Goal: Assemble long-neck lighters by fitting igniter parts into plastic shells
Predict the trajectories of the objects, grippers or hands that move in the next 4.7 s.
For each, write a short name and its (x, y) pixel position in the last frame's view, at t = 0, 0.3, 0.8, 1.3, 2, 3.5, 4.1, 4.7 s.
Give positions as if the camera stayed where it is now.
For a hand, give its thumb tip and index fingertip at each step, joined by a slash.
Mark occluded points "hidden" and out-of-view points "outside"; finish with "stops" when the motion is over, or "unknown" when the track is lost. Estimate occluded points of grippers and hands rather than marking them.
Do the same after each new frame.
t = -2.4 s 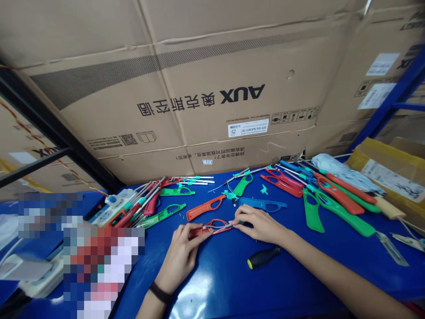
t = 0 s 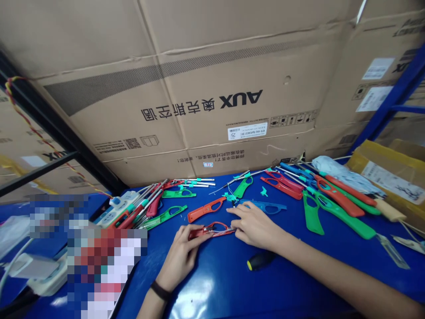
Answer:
small translucent igniter part: hidden hidden hidden hidden hidden (190, 201) (199, 224) (206, 230)
left hand: (197, 242)/(213, 234) (200, 242)/(211, 236) (200, 231)/(204, 229) (207, 200)/(209, 203) (258, 202)/(266, 192) (206, 201)/(201, 200) (197, 223)/(201, 224) (203, 229)/(205, 234)
right hand: (235, 229)/(233, 232) (216, 235)/(218, 228) (216, 236)/(220, 235) (218, 235)/(219, 235) (218, 236)/(215, 235) (216, 239)/(216, 237) (217, 233)/(213, 233) (218, 230)/(219, 232)

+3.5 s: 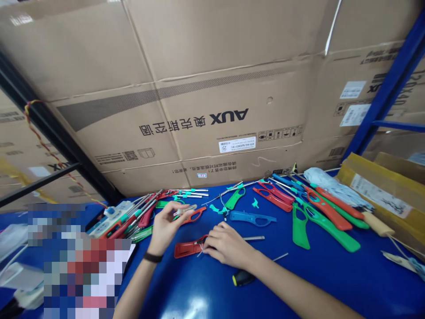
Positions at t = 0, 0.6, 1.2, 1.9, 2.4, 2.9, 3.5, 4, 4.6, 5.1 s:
small translucent igniter part: (180, 212) (189, 235) (195, 242) stops
left hand: (195, 213)/(191, 211) (187, 234)/(191, 235) (192, 240)/(194, 246) stops
right hand: (205, 251)/(206, 250) (206, 245)/(202, 245) stops

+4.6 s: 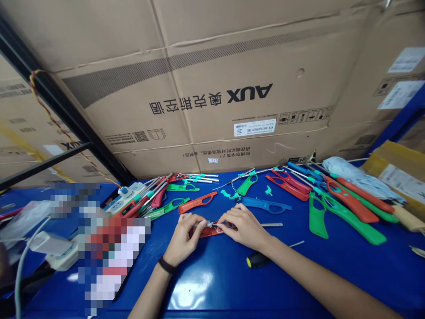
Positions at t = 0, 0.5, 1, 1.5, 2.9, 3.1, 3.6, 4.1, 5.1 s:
small translucent igniter part: (209, 224) (209, 225) (209, 225) (210, 225) (209, 224) (208, 227) (209, 231) (207, 233) hidden
left hand: (206, 223)/(207, 228) (206, 222)/(208, 227) (206, 223)/(207, 228) (208, 223)/(209, 229) (207, 224)/(209, 227) (206, 225)/(205, 232) (209, 236)/(208, 234) (204, 246)/(210, 225) (211, 260)/(213, 229)
right hand: (220, 224)/(220, 227) (219, 225)/(220, 227) (220, 224)/(220, 228) (219, 226)/(219, 229) (218, 224)/(218, 223) (217, 232)/(218, 227) (218, 232)/(218, 232) (218, 228)/(218, 230) (247, 209)/(245, 212)

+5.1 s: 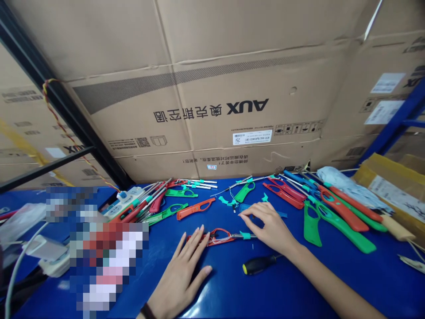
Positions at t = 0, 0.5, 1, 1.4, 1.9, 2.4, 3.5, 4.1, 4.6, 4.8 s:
left hand: (208, 267)/(211, 235) (207, 269)/(209, 235) (211, 267)/(215, 236) (229, 268)/(229, 232) (230, 268)/(233, 236) (228, 264)/(234, 238) (228, 263)/(234, 239) (230, 264)/(235, 237) (209, 232)/(215, 217) (194, 213)/(198, 206)
right hand: (244, 215)/(242, 219) (250, 211)/(248, 213) (242, 241)/(236, 236) (242, 236)/(236, 234) (240, 239)/(236, 239) (243, 240)/(237, 241) (240, 236)/(234, 239) (247, 239)/(234, 238) (244, 237)/(237, 242) (243, 237)/(237, 242)

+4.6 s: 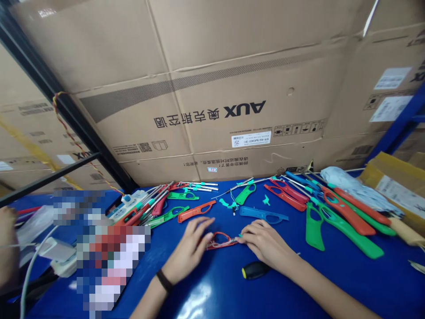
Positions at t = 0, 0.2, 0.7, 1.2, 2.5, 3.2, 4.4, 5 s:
red lighter body with metal neck: (218, 242) (219, 242) (218, 241) (219, 243) (219, 242) (220, 239) (227, 230) (228, 230)
orange-red lighter shell cover: (197, 211) (198, 210) (203, 221) (216, 241) (214, 240) (217, 238) (222, 230) (223, 230)
left hand: (208, 235)/(215, 219) (195, 215)/(199, 208) (198, 228)/(201, 210) (208, 247)/(213, 235) (209, 248)/(212, 235) (209, 246)/(215, 233) (212, 238)/(214, 228) (212, 236)/(214, 230)
right hand: (244, 240)/(238, 245) (244, 239)/(238, 245) (244, 240)/(238, 245) (246, 240)/(238, 244) (246, 238)/(242, 239) (242, 244)/(235, 238) (242, 230)/(239, 225) (243, 233)/(239, 226)

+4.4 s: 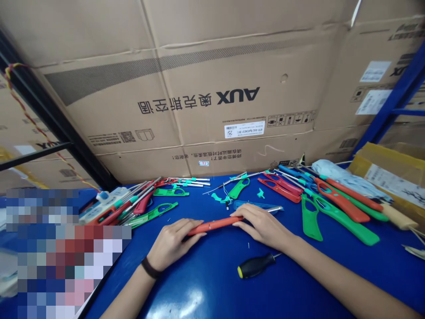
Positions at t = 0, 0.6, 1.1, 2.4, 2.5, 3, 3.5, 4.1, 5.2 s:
red lighter body with metal neck: (220, 225) (221, 225) (223, 217) (220, 225) (220, 227) (221, 230) stops
left hand: (202, 235)/(205, 224) (202, 233)/(204, 226) (197, 227)/(200, 219) (193, 217)/(191, 226) (193, 218)/(191, 228) (192, 217)/(192, 233) (165, 218)/(162, 220) (175, 222)/(174, 224) (189, 241)/(196, 226)
right hand: (235, 224)/(232, 219) (237, 227)/(232, 221) (242, 220)/(240, 213) (240, 225)/(235, 218) (240, 227)/(235, 221) (238, 227)/(232, 223) (239, 234)/(236, 228) (239, 238)/(238, 239) (254, 283)/(243, 250)

